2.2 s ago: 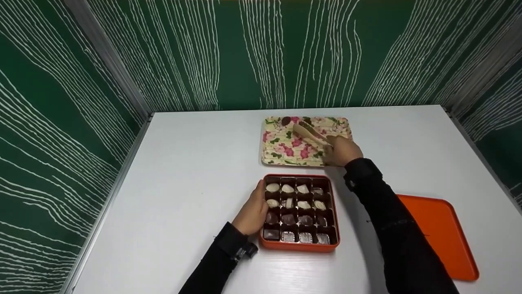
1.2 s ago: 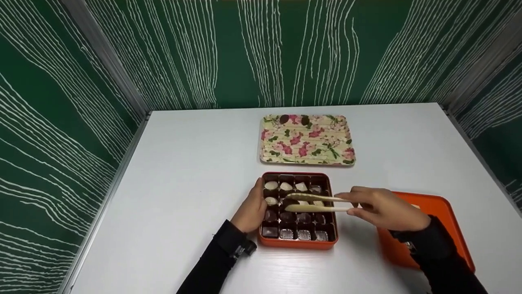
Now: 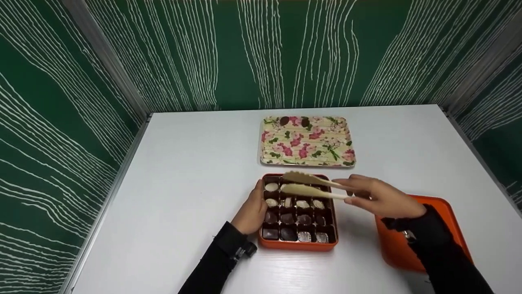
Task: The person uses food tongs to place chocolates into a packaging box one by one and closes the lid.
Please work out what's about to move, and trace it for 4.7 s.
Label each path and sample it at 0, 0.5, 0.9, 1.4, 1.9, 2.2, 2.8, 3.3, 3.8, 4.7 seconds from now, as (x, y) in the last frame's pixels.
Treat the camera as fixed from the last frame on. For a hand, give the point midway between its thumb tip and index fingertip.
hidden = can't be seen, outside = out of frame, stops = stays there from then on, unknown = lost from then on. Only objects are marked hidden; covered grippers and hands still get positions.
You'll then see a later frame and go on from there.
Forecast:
wooden food tongs: (328, 189) (328, 133) (330, 137) (323, 138) (324, 137) (328, 138) (343, 194) (359, 232) (358, 234) (317, 140)
dark oval chocolate: (305, 123) (305, 123) (305, 123) (305, 123) (304, 122) (303, 121) (298, 185) (306, 230) (305, 236) (305, 236)
right hand: (348, 190) (347, 137) (344, 137) (336, 137) (335, 142) (341, 141) (360, 193) (371, 232) (369, 234) (333, 141)

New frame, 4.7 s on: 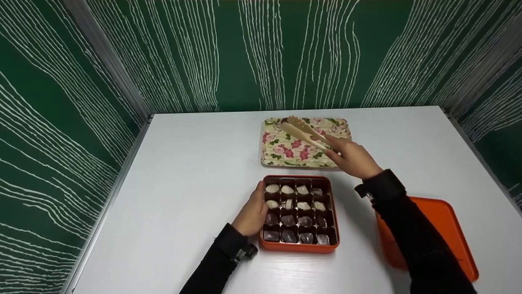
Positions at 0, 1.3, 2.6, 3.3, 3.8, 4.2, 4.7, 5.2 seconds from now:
wooden food tongs: (318, 141) (307, 137) (311, 137) (352, 175) (381, 228) (387, 241) (366, 194) (340, 142)
dark oval chocolate: (285, 120) (285, 120) (290, 123) (304, 157) (321, 221) (323, 238) stops
right hand: (335, 143) (322, 139) (324, 143) (371, 179) (399, 233) (404, 247) (387, 198) (361, 148)

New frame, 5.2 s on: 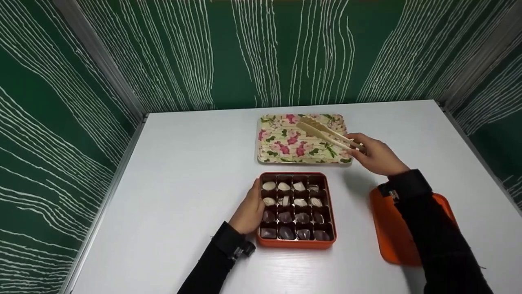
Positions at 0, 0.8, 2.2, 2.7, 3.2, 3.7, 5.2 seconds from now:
wooden food tongs: (336, 138) (338, 146) (348, 150) stops
orange square box lid: (418, 229) (418, 229) (418, 229) (410, 211) (404, 198) (330, 179) (294, 177)
left hand: (271, 186) (271, 187) (270, 186) (270, 186) (271, 186) (268, 180) (256, 163)

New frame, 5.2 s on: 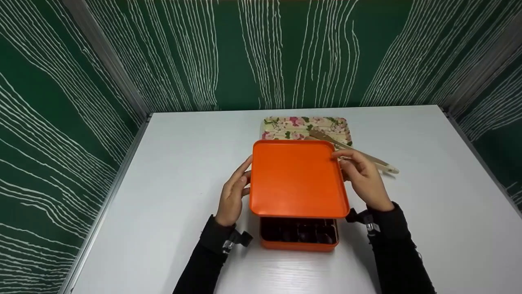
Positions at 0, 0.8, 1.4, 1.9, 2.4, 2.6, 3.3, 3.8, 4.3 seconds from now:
orange square box lid: (298, 179) (296, 160) (300, 180) (302, 208) (299, 211) (299, 211) (299, 207) stops
left hand: (261, 164) (265, 172) (273, 178) (278, 201) (275, 205) (276, 205) (276, 194) (276, 190) (276, 189)
right hand: (346, 157) (342, 171) (345, 173) (344, 201) (338, 204) (339, 204) (335, 194) (334, 191) (337, 186)

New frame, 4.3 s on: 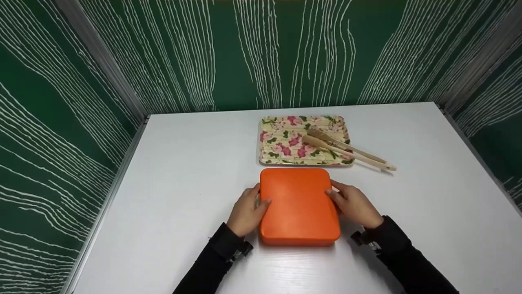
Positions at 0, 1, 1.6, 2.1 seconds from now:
left hand: (274, 189) (275, 186) (277, 192) (281, 199)
right hand: (335, 184) (336, 181) (334, 188) (335, 198)

